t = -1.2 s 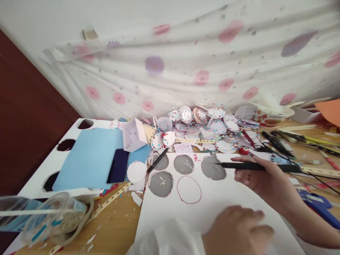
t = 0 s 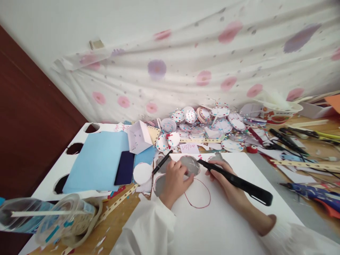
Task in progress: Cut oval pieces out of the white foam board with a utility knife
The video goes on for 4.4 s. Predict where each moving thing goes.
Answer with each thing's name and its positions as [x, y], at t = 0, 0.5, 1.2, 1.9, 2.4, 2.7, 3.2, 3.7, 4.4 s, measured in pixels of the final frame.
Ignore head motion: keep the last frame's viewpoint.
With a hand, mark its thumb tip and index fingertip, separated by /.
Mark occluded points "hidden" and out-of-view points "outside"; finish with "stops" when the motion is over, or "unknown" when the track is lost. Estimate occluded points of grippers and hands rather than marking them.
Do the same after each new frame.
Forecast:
black utility knife: [236, 181] [234, 178] [235, 175] [225, 186] [222, 185] [224, 186] [227, 182] [239, 175] [240, 174]
left hand: [193, 175]/[189, 174] [180, 163]/[184, 175] [199, 187]/[188, 180] [201, 191]/[188, 180] [200, 190]/[188, 180] [201, 191]/[187, 180] [201, 190]/[187, 180] [202, 186]/[190, 181] [194, 183]/[189, 178]
right hand: [212, 168]/[210, 162] [211, 170]/[207, 165] [209, 166]/[208, 164] [202, 178]/[201, 175] [198, 178]/[199, 177] [200, 177]/[201, 177] [201, 178]/[201, 177] [213, 168]/[211, 167] [215, 168]/[214, 167]

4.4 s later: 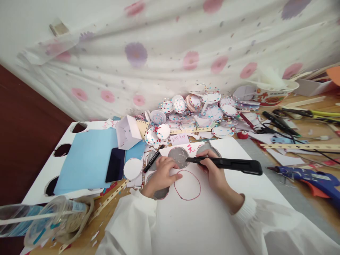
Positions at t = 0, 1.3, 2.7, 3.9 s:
black utility knife: [225, 164] [223, 163] [228, 164] [223, 171]
left hand: [182, 176]/[178, 171] [184, 188]/[177, 173] [217, 207]/[197, 177] [191, 186]/[177, 160]
right hand: [201, 159]/[200, 158] [200, 160]/[199, 160] [196, 159]/[197, 163] [191, 168]/[192, 173]

